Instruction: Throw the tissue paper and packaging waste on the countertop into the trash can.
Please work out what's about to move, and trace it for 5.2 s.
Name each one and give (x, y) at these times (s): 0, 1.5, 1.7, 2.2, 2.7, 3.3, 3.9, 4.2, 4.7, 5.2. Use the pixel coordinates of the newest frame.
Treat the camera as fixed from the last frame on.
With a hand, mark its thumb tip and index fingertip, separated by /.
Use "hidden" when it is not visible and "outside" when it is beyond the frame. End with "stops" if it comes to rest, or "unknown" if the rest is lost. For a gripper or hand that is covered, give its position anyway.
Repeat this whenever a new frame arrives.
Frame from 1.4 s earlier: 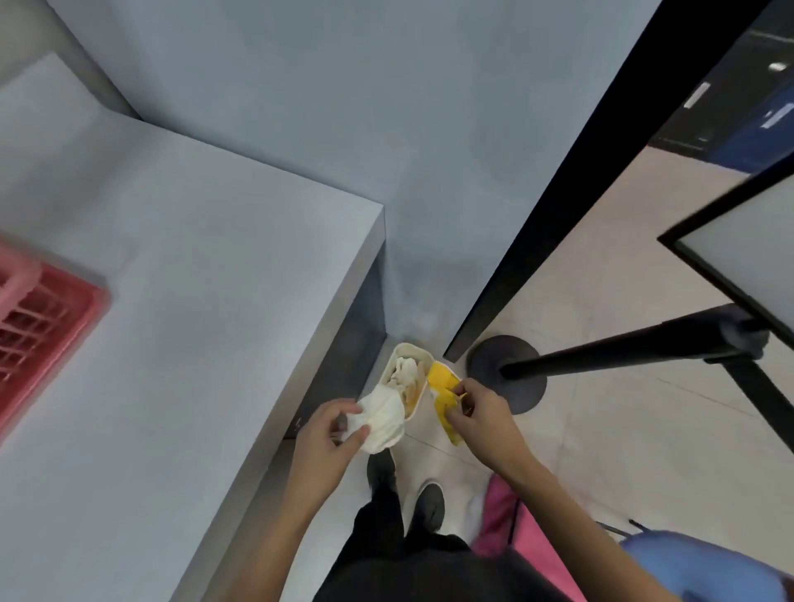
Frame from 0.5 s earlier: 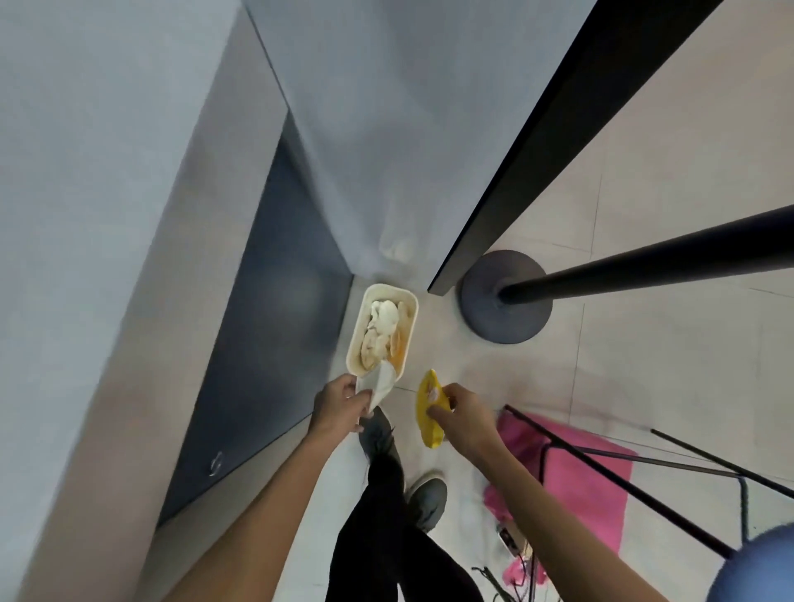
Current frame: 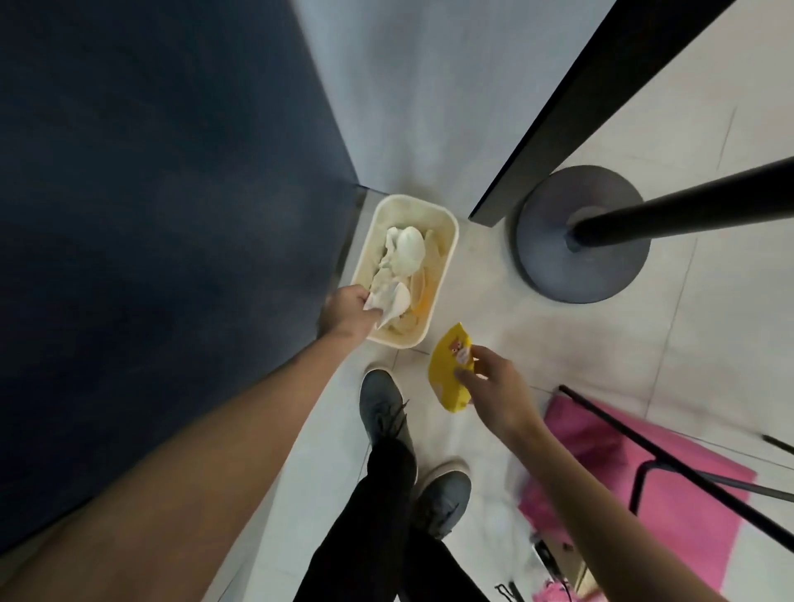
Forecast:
yellow paper packaging: (449, 369) (391, 267) stops
left hand: (378, 316)/(373, 315) (360, 355)/(352, 330) (376, 420)/(384, 399) outside unknown
right hand: (459, 370)/(452, 358) (424, 350)/(414, 339) (446, 416)/(429, 401) unknown

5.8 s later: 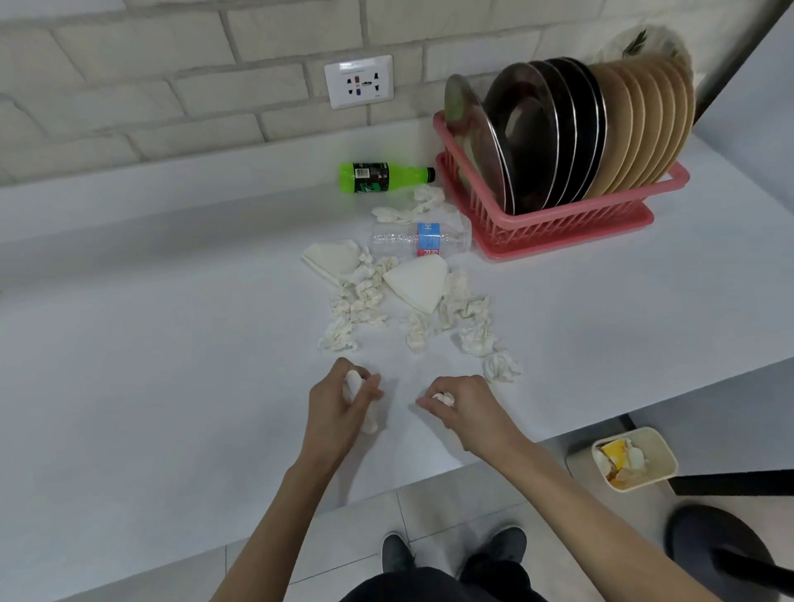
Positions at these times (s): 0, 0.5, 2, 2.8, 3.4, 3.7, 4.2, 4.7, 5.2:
crumpled white tissue: (361, 397) (498, 351) hidden (630, 466) (622, 475) (622, 475) hidden hidden hidden
small twisted white tissue: (444, 398) (623, 375) hidden hidden (683, 459) (677, 456) (677, 456) hidden hidden
left hand: (369, 373)/(366, 384) (522, 341)/(524, 366) (738, 439)/(729, 439) (639, 470)/(636, 475) (623, 465)/(622, 470) (629, 463)/(633, 465) (673, 466)/(687, 463) (763, 465)/(772, 447) (755, 391)/(748, 353)
right hand: (419, 396)/(426, 408) (578, 346)/(616, 391) (766, 473)/(782, 501) (671, 479)/(666, 486) (665, 465)/(661, 459) (674, 468)/(679, 457) (720, 478)/(713, 471) (790, 483)/outside outside

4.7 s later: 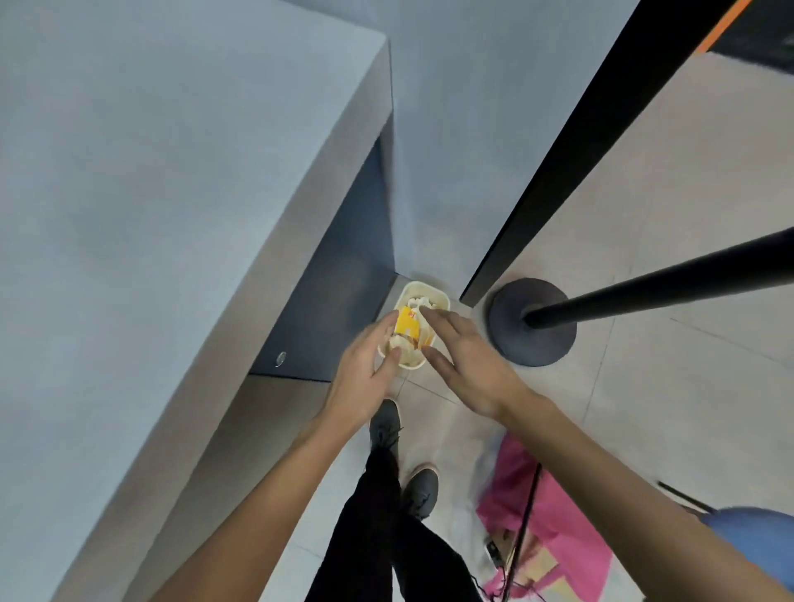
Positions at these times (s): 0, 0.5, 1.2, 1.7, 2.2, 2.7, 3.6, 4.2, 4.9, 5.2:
crumpled white tissue: hidden hidden outside outside outside outside (333, 375) (408, 321) (398, 344) (396, 344)
crumpled white tissue: hidden outside outside outside outside (116, 583) (396, 395) (449, 360) (421, 334) (420, 332)
left hand: (398, 347)/(399, 313) (53, 499)/(7, 424) outside outside outside outside (424, 307)/(381, 342) (408, 329)/(417, 326) (395, 352)/(400, 345) (392, 352)/(397, 345)
right hand: (424, 348)/(423, 308) (173, 405)/(150, 325) outside outside outside outside (475, 320)/(503, 368) (446, 344)/(443, 354) (417, 334)/(418, 331) (418, 336)/(416, 330)

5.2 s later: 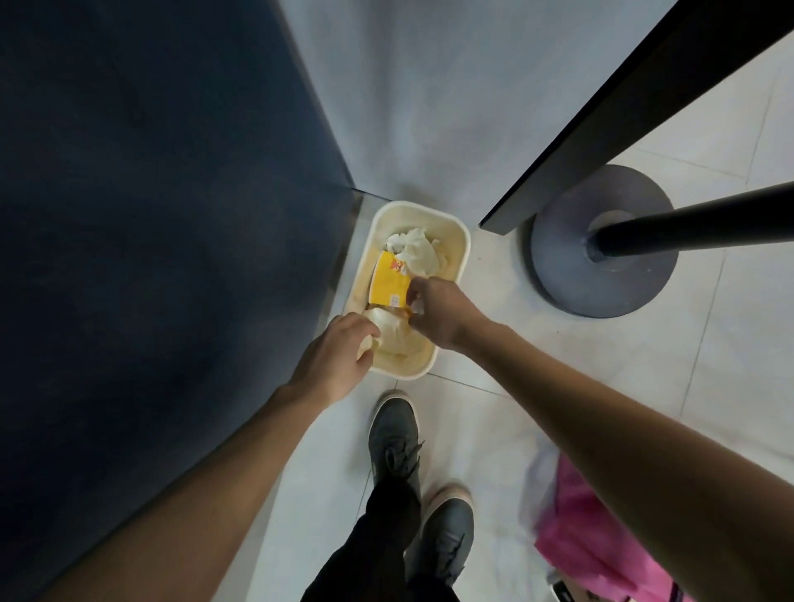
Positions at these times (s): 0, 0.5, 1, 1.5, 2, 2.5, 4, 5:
left hand: (368, 352)/(376, 337) (368, 364)/(372, 327) (343, 548)/(297, 422) unknown
right hand: (414, 318)/(408, 303) (397, 330)/(399, 268) (417, 543)/(427, 389) unknown

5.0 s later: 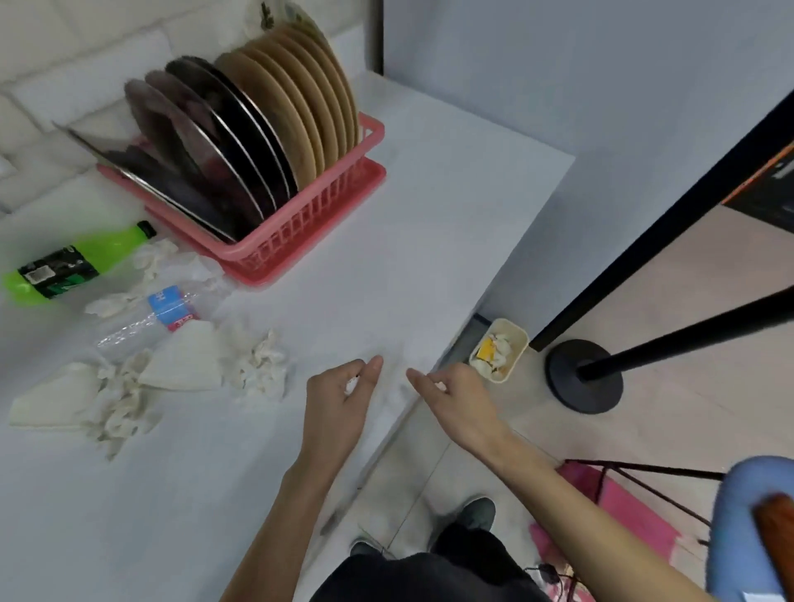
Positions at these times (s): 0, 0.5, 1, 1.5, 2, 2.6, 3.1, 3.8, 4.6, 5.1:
crumpled white tissue: (351, 386) (552, 325) (576, 299) (526, 328) (500, 343) (493, 358) hidden hidden hidden hidden
crumpled white tissue: (440, 386) hidden hidden hidden (523, 342) (513, 339) (530, 323) hidden hidden hidden
left hand: (377, 355)/(356, 401) (579, 315)/(583, 333) (600, 289)/(591, 312) (539, 302)/(534, 313) (507, 345)/(506, 345) (499, 360)/(498, 355) (515, 335)/(518, 343) (556, 328)/(548, 307) (299, 437)/(311, 425) (97, 475)/(77, 457)
right hand: (410, 368)/(449, 402) (606, 325)/(641, 361) (620, 305)/(643, 333) (559, 322)/(572, 335) (521, 346)/(521, 341) (516, 343)/(514, 336) (530, 337)/(540, 342) (585, 322)/(579, 299) (356, 403)/(355, 412) (202, 457)/(183, 433)

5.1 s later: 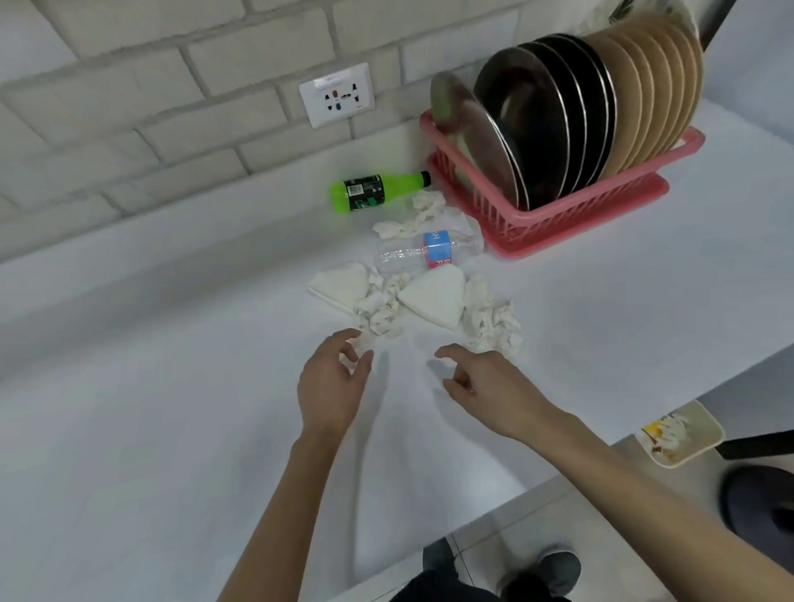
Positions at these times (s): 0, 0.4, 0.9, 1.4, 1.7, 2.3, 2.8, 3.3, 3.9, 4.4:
crumpled white tissue: (363, 338) (365, 345) (369, 363) (372, 399) (369, 400) (481, 398) (670, 447) outside hidden hidden
crumpled white tissue: (386, 320) (386, 320) (387, 343) (420, 362) (448, 357) (574, 396) hidden hidden hidden hidden
small white tissue scrap: hidden hidden (377, 328) (403, 342) (403, 342) (403, 342) (403, 342) hidden hidden hidden
left hand: (368, 351)/(360, 332) (368, 359)/(360, 335) (390, 374)/(372, 352) (366, 384)/(374, 394) (363, 374)/(366, 372) (501, 347)/(488, 384) outside/(767, 441) outside outside (753, 426)/(745, 434)
right hand: (447, 378)/(435, 352) (385, 341)/(390, 302) (385, 352)/(395, 353) (426, 367)/(440, 371) (445, 367)/(438, 348) (541, 373)/(560, 409) outside outside outside (768, 440)/(783, 460)

